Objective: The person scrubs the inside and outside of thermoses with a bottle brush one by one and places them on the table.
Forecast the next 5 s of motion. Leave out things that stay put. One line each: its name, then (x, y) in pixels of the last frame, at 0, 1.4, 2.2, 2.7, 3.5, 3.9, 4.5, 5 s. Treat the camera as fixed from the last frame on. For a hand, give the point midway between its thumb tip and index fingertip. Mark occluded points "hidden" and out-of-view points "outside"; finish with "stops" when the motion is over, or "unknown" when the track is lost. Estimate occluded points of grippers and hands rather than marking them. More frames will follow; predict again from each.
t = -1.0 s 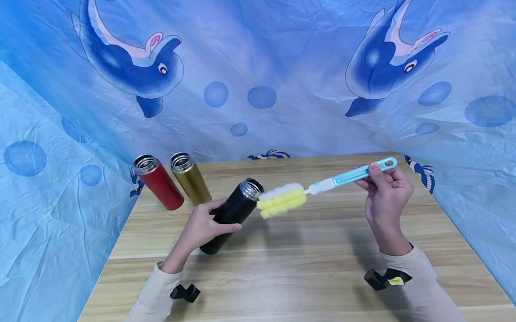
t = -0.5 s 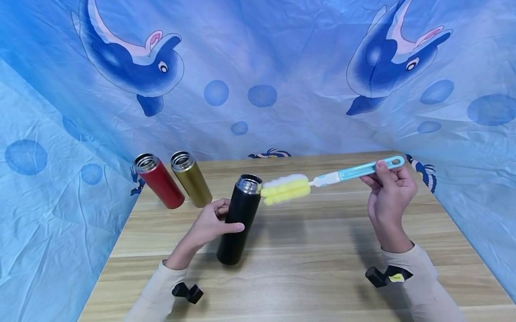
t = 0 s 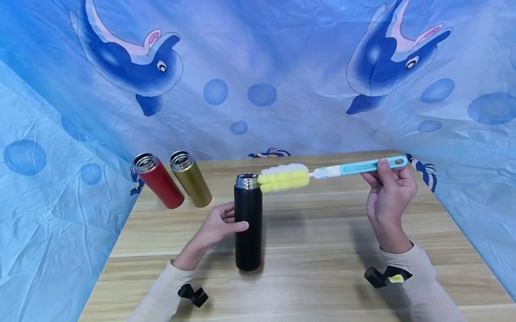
black thermos: (248, 223) (255, 226) (245, 207) (243, 200) (246, 206) (247, 210) stops
yellow sponge bottle brush with blue handle: (331, 171) (309, 172) (302, 197) (298, 218) (303, 202) (303, 191) (304, 179) (304, 172)
left hand: (244, 215) (246, 214) (234, 200) (232, 195) (235, 198) (236, 199) (237, 204) (239, 205)
right hand: (381, 161) (353, 163) (341, 182) (333, 196) (340, 184) (341, 175) (343, 165) (344, 160)

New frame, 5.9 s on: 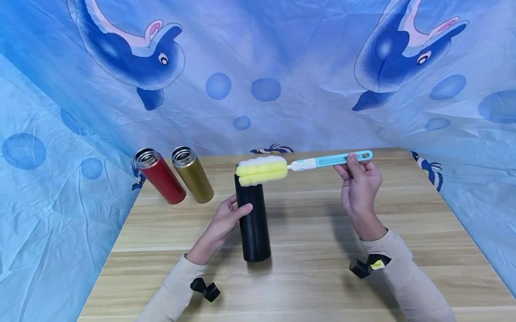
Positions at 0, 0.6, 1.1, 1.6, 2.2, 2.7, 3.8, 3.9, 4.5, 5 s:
black thermos: (253, 215) (255, 215) (254, 216) (251, 210) (245, 201) (244, 198) (246, 203) (246, 203) (248, 204) (248, 209)
yellow sponge bottle brush with blue handle: (306, 164) (306, 165) (307, 168) (305, 180) (302, 194) (300, 208) (303, 204) (303, 203) (306, 197) (307, 187)
left hand: (247, 201) (248, 203) (244, 203) (241, 200) (233, 191) (231, 189) (237, 195) (236, 196) (237, 200) (238, 204)
right hand: (348, 154) (349, 156) (350, 159) (347, 169) (343, 180) (338, 189) (341, 184) (341, 183) (345, 179) (347, 171)

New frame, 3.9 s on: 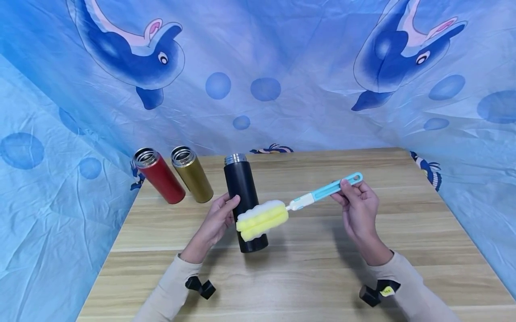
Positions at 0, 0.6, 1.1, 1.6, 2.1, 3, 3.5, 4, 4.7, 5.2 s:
black thermos: (246, 202) (247, 204) (248, 208) (248, 213) (247, 210) (243, 197) (240, 192) stops
yellow sponge bottle brush with blue handle: (302, 202) (306, 197) (307, 187) (304, 177) (303, 174) (301, 198) (306, 215) (309, 221) (309, 219) (315, 216)
left hand: (236, 196) (237, 200) (238, 203) (237, 205) (237, 202) (234, 193) (230, 187) (229, 183) (231, 187) (232, 188)
right hand: (341, 182) (344, 178) (346, 170) (343, 164) (345, 165) (341, 182) (347, 197) (348, 205) (345, 201) (351, 202)

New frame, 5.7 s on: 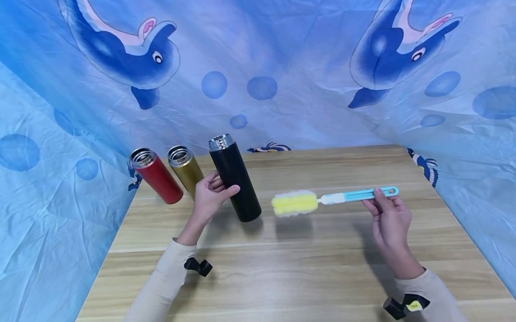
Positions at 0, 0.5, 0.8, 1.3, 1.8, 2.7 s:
black thermos: (235, 179) (229, 171) stops
yellow sponge bottle brush with blue handle: (335, 198) (366, 178) (377, 174) (383, 173) (377, 176) (367, 184)
left hand: (227, 178) (221, 171) (218, 168) (218, 168) (220, 171) (219, 172)
right hand: (376, 190) (409, 181) (418, 182) (420, 184) (411, 189) (390, 202)

